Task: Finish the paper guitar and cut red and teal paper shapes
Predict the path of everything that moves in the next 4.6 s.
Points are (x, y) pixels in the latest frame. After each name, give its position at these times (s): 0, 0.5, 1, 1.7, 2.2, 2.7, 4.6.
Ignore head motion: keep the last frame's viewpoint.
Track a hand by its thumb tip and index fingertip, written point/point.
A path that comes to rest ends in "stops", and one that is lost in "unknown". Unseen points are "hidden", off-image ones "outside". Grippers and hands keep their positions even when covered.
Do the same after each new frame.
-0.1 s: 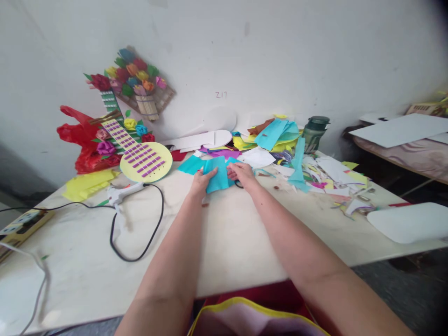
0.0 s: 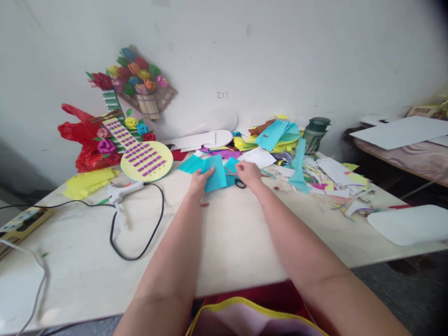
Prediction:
teal paper square: (214, 174) (208, 173) (210, 173) (203, 171) stops
black-handled scissors: (238, 179) (234, 175) (235, 176) (234, 177) (236, 175) (240, 169) (219, 178)
left hand: (216, 168)/(214, 168) (210, 167)/(207, 167) (213, 169)/(208, 168) (204, 166)/(200, 165) stops
right hand: (236, 168)/(233, 169) (239, 178)/(238, 174) (241, 181)/(239, 174) (242, 178)/(240, 176) (242, 180)/(240, 176) (243, 174)/(241, 167) (213, 183)/(219, 184)

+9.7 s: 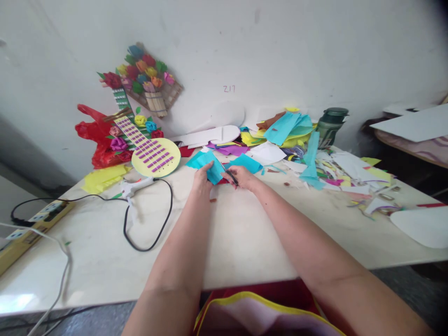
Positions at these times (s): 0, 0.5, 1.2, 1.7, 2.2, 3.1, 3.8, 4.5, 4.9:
right hand: (219, 177)/(227, 178) (221, 172)/(228, 178) (220, 174)/(227, 177) (220, 172)/(226, 178) (219, 171)/(225, 177) (220, 171)/(220, 167) (219, 172)/(222, 165) (222, 167)/(222, 165) (222, 167)/(223, 164)

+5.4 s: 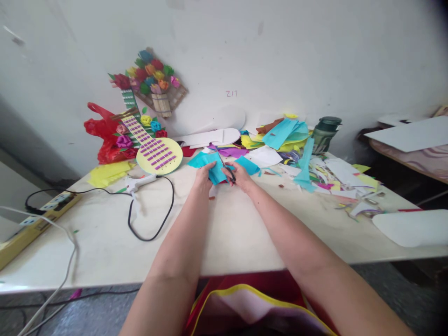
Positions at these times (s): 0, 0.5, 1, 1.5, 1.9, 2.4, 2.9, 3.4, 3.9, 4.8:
teal paper square: (216, 169) (218, 170) (218, 170) (218, 170) (214, 167) (204, 165) (210, 167) (220, 165) (221, 165) (222, 162)
black-handled scissors: (227, 169) (228, 170) (228, 168) (228, 166) (239, 164) (258, 163) (252, 165) (261, 172) stops
left hand: (216, 162)/(213, 160) (219, 163)/(217, 160) (220, 163)/(218, 160) (220, 163)/(217, 160) (215, 161)/(210, 157) (203, 159)/(200, 158) (212, 161)/(209, 159) (218, 165)/(210, 162) (212, 163)/(209, 163) (212, 171)/(208, 159)
right hand: (220, 169)/(223, 165) (223, 165)/(223, 164) (222, 166)/(224, 163) (223, 165)/(226, 164) (233, 159)/(236, 161) (255, 170)/(260, 168) (246, 161)/(249, 166) (231, 165)/(234, 170) (234, 164)/(235, 170) (236, 166)/(235, 168)

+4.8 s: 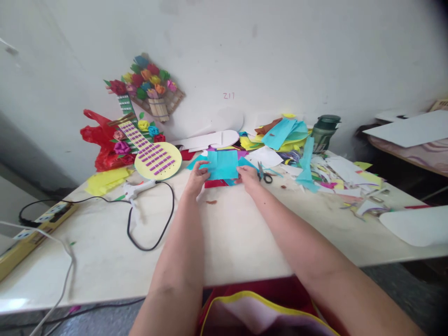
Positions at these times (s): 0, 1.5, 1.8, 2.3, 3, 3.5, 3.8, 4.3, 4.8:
teal paper square: (223, 165) hidden (197, 163) stops
red paper square: (216, 183) (216, 183) (216, 183) (220, 177) (218, 164) (193, 159) (199, 167) (204, 163) (213, 167)
right hand: (236, 168)/(236, 170) (231, 175)/(231, 173) (228, 182)/(230, 179) (237, 174)/(235, 174) (245, 166)/(241, 167) (210, 190)/(207, 187) (203, 201)/(204, 187) (225, 173)/(226, 176) (205, 203)/(201, 193)

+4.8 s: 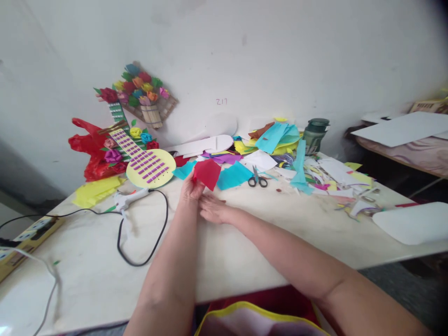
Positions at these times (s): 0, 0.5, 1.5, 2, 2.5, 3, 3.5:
long teal paper strip: (234, 175) (234, 175) (225, 178) (220, 172) (214, 176) (205, 179) (204, 178)
red paper square: (207, 174) (204, 173) (239, 172) (248, 170) (236, 175) (224, 180) (223, 175)
left hand: (193, 164)/(198, 160) (193, 169)/(197, 163) (221, 180)/(214, 186) (207, 176)/(200, 179) (208, 180)/(200, 182) (204, 183)/(199, 177) (202, 182)/(199, 179)
right hand: (200, 210)/(196, 200) (245, 186)/(242, 188) (243, 165)/(243, 163) (252, 164)/(252, 161) unknown

